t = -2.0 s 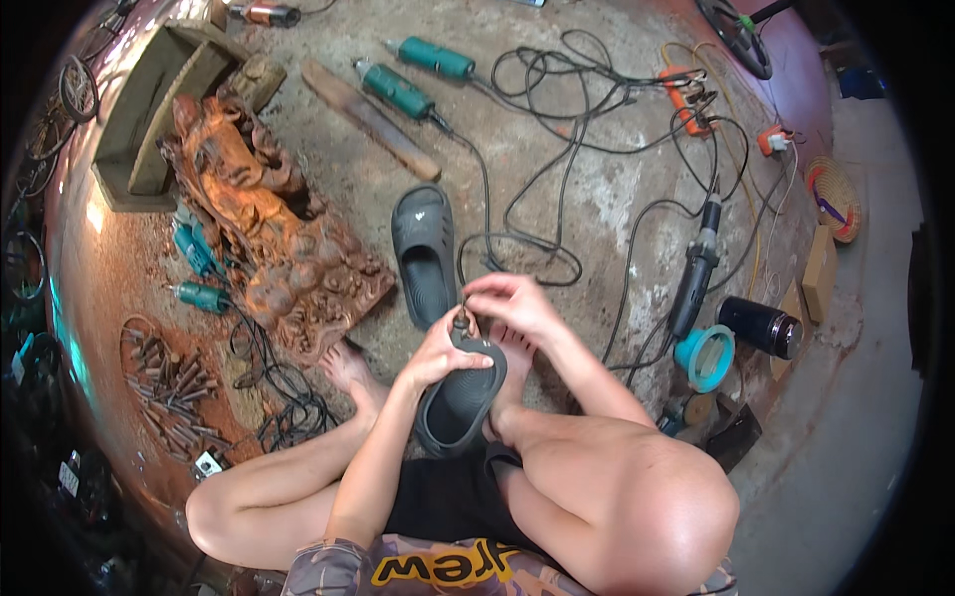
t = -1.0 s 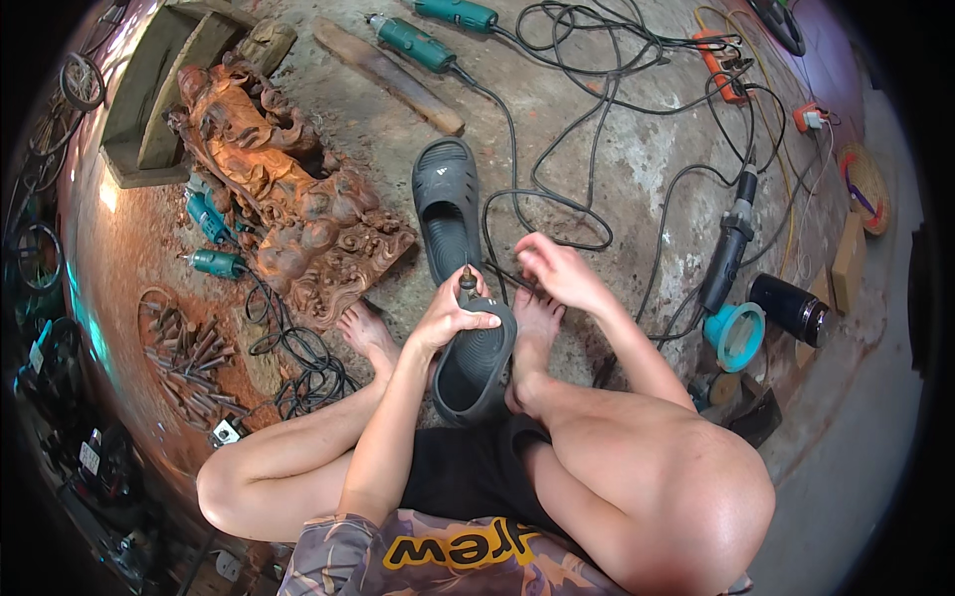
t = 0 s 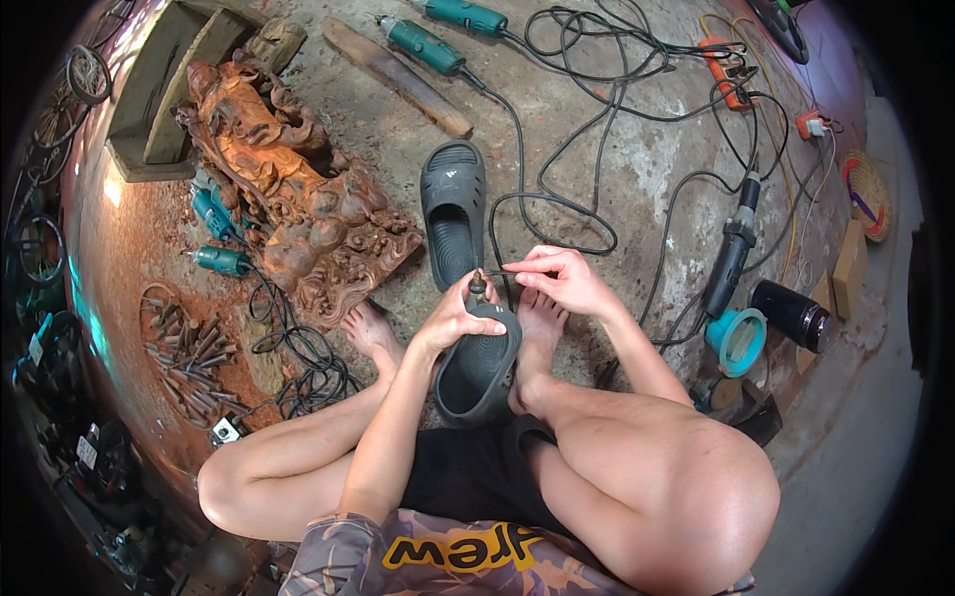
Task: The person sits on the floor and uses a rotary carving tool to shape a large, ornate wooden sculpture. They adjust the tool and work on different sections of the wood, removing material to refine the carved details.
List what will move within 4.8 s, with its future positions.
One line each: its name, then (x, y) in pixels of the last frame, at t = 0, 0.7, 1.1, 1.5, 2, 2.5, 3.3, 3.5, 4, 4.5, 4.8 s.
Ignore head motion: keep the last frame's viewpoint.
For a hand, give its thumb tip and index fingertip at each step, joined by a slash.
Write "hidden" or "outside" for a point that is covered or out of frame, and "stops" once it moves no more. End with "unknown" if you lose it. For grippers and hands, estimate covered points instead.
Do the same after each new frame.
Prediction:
green rotary carving tool: (476, 292) (491, 288) (495, 290) (514, 292) (501, 294) hidden hidden hidden (491, 290) (470, 316) (466, 316)
small metal rod tool: (522, 273) (511, 288) (515, 294) (524, 294) (521, 297) hidden hidden hidden (560, 257) (539, 300) (535, 289)
left hand: (505, 332)/(492, 294) (517, 330)/(503, 292) (524, 332)/(508, 294) (539, 331)/(518, 286) (531, 332)/(515, 294) (517, 323)/(496, 269) (544, 331)/(547, 294) (543, 330)/(546, 295) (527, 319)/(500, 291) (497, 303)/(490, 290) (491, 294)/(486, 287)
right hand: (518, 282)/(507, 269) (525, 294)/(512, 278) (527, 295)/(517, 286) (541, 315)/(541, 306) (519, 326)/(519, 306) (497, 336)/(497, 323) (450, 294)/(445, 290) (434, 278)/(436, 297) (525, 269)/(536, 260) (517, 320)/(522, 306) (505, 303)/(516, 300)

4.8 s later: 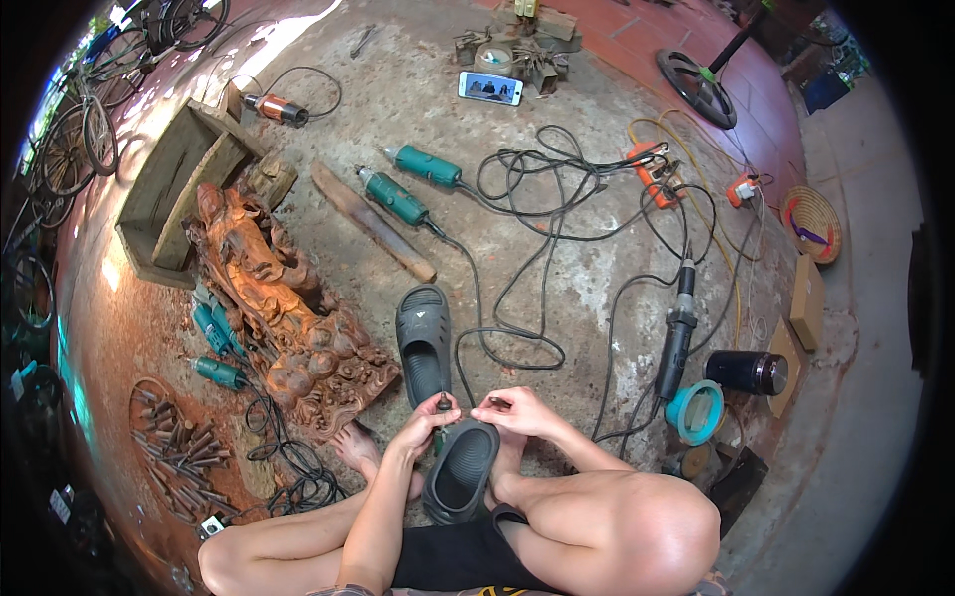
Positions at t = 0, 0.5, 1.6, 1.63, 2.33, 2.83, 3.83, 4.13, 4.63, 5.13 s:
green rotary carving tool: (440, 432) (439, 434) (437, 427) (435, 421) (358, 321) (348, 319) (409, 287) (405, 290) (448, 296) (384, 370)
dark gray slide sandal: (463, 468) (463, 468) (456, 470) (455, 468) (571, 353) (565, 344) stops
small metal rod tool: (497, 404) (506, 390) hidden hidden (637, 393) (677, 165) (573, 47) hidden hidden hidden
left hand: (460, 412)/(456, 407) (445, 398)/(450, 402) (433, 381)/(426, 361) (427, 377)/(420, 358) (267, 328)/(267, 314) (274, 265)/(285, 245) (371, 253)/(374, 251) (367, 257)/(371, 256) (412, 247)/(416, 239) (314, 311)/(323, 292)
right hand: (472, 418)/(483, 415) (484, 402)/(484, 406) (488, 448)/(484, 442) (487, 448)/(484, 443) (612, 388)/(613, 387) (646, 175)/(649, 175) (558, 51)/(567, 54) (563, 78)/(557, 62) (566, 200)/(558, 201) (383, 297)/(385, 278)

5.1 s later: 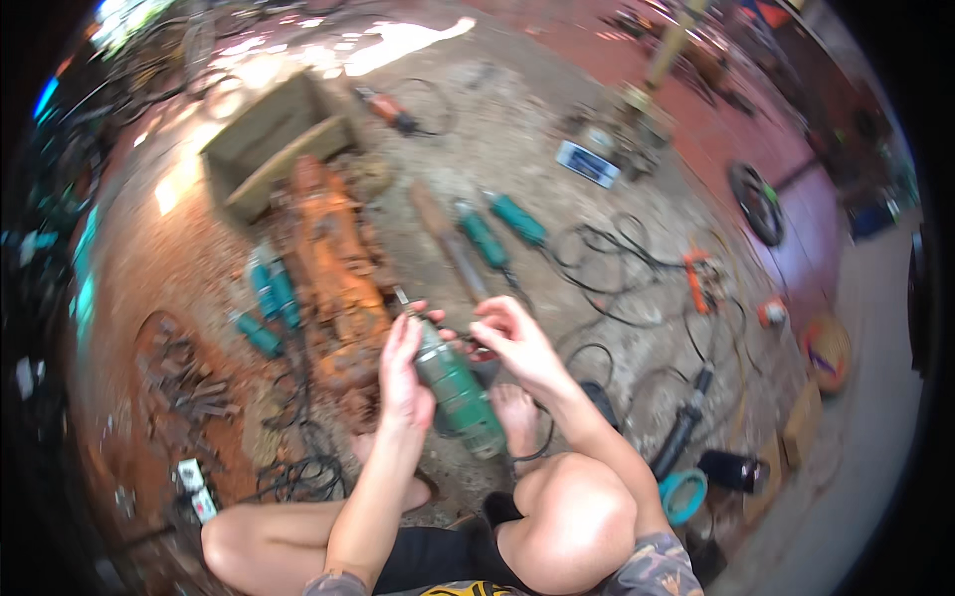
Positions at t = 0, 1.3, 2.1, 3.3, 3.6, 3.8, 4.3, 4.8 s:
green rotary carving tool: (457, 387) (558, 413) (612, 380) (693, 438) (725, 444) (759, 421) (763, 351) (844, 398)
left hand: (412, 319)/(420, 304) (181, 552)/(180, 545) (174, 456)/(169, 451) (503, 428)/(470, 384) (442, 461)/(432, 442) (391, 481)/(392, 464) (395, 543)/(370, 512) (401, 441)/(409, 435)
right hand: (473, 326)/(475, 310) (419, 458)/(409, 422) (576, 458)/(589, 429) (681, 448)/(692, 413) (707, 441)/(737, 409) (746, 418)/(770, 382) (776, 377)/(751, 308) (841, 400)/(853, 352)

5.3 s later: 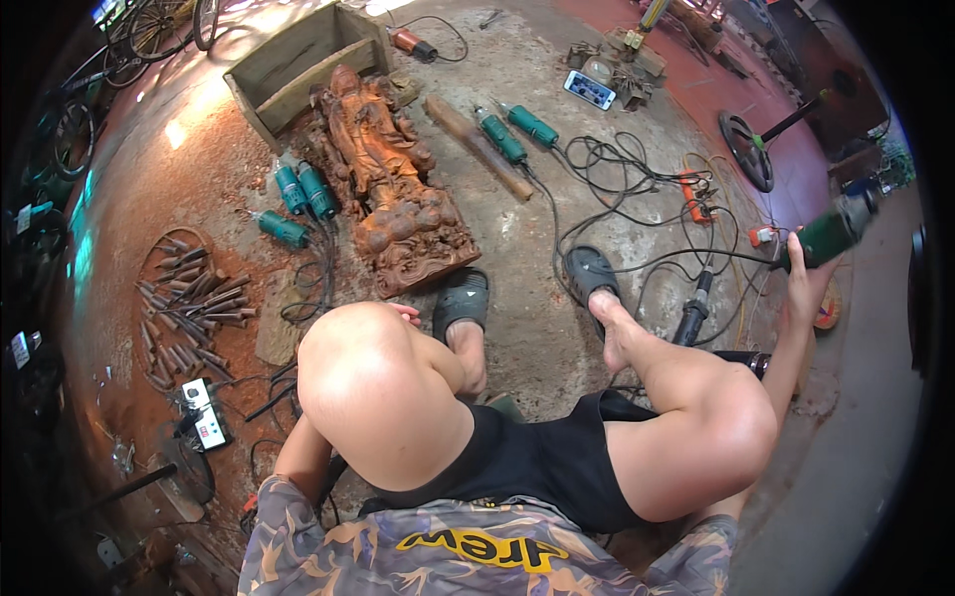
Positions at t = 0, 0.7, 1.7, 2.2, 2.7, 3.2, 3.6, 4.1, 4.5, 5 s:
green rotary carving tool: (828, 234) (566, 178) (545, 210) (540, 240) (550, 252) (554, 255) (583, 192) (778, 142) (544, 273) (508, 266)
left hand: (411, 328)/(419, 321) (345, 474)/(348, 466) (340, 452)/(342, 453) (416, 370)/(416, 369) (425, 347)/(424, 345) (417, 345)/(415, 342) (273, 272)/(270, 267) (302, 176)/(295, 174) (339, 236)/(336, 251) (389, 218)/(353, 230)
right hand: (794, 231)/(825, 223) (562, 210)/(565, 195) (541, 229)/(543, 220) (542, 266)/(544, 249) (548, 278)/(550, 257) (550, 285)/(552, 265) (583, 229)/(592, 198) (799, 182)/(750, 132) (540, 325)/(524, 284) (506, 315)/(495, 275)

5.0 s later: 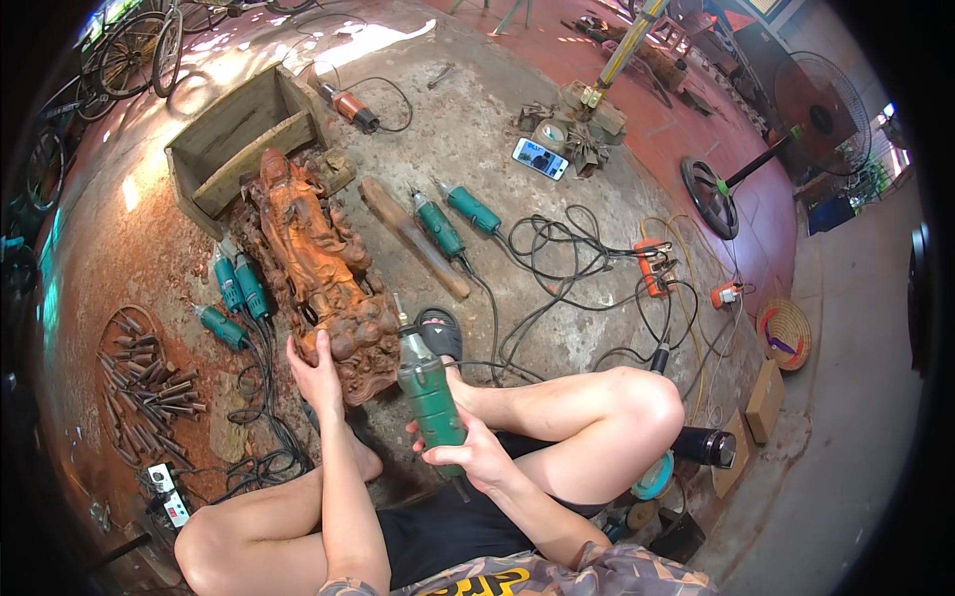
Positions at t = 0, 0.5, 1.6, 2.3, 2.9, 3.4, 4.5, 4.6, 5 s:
green rotary carving tool: (431, 402) (426, 413) (492, 431) (471, 384) (457, 373) (450, 366) (462, 358) (467, 358) (469, 362)
left hand: (319, 332)/(288, 337) (291, 353)/(279, 351) (464, 419)/(463, 397) (448, 378)/(438, 355) (430, 372)/(421, 352) (427, 367)/(417, 347) (436, 363)/(424, 342) stops
right hand: (428, 456)/(419, 410) (421, 470)/(414, 415) (543, 474)/(524, 381) (509, 425)/(505, 358) (487, 428)/(482, 361) (477, 417)/(473, 350) (497, 423)/(489, 342) (503, 424)/(495, 343) (506, 428)/(498, 350)

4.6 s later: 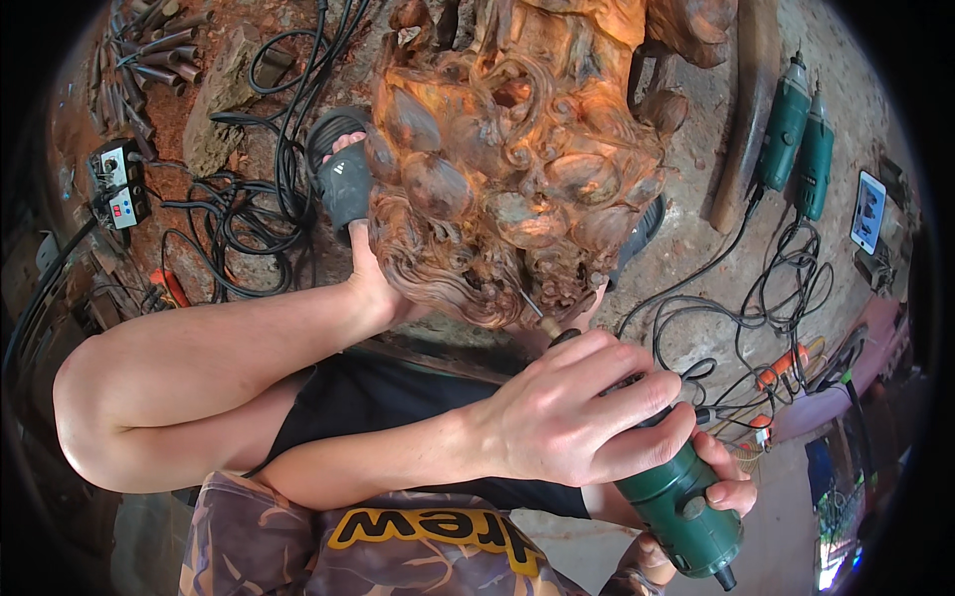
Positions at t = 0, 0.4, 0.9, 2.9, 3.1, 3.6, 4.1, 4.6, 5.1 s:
green rotary carving tool: (671, 486) (665, 478) (651, 483) (616, 507) (613, 515) (603, 503) (610, 507) (730, 413) (712, 396)
left hand: (643, 432)/(678, 410) (637, 427)/(673, 405) (625, 435)/(660, 417) (601, 465)/(637, 448) (603, 476)/(636, 463) (601, 453)/(628, 445) (604, 450)/(647, 447) (735, 419)/(769, 421) (630, 377)/(680, 361)
right hand: (597, 559)/(701, 501) (594, 552)/(693, 491) (589, 544)/(687, 488) (598, 529)/(653, 489) (599, 530)/(653, 489) (599, 534)/(639, 498) (626, 563)/(651, 525) (685, 426)/(733, 364) (713, 383)/(718, 379)

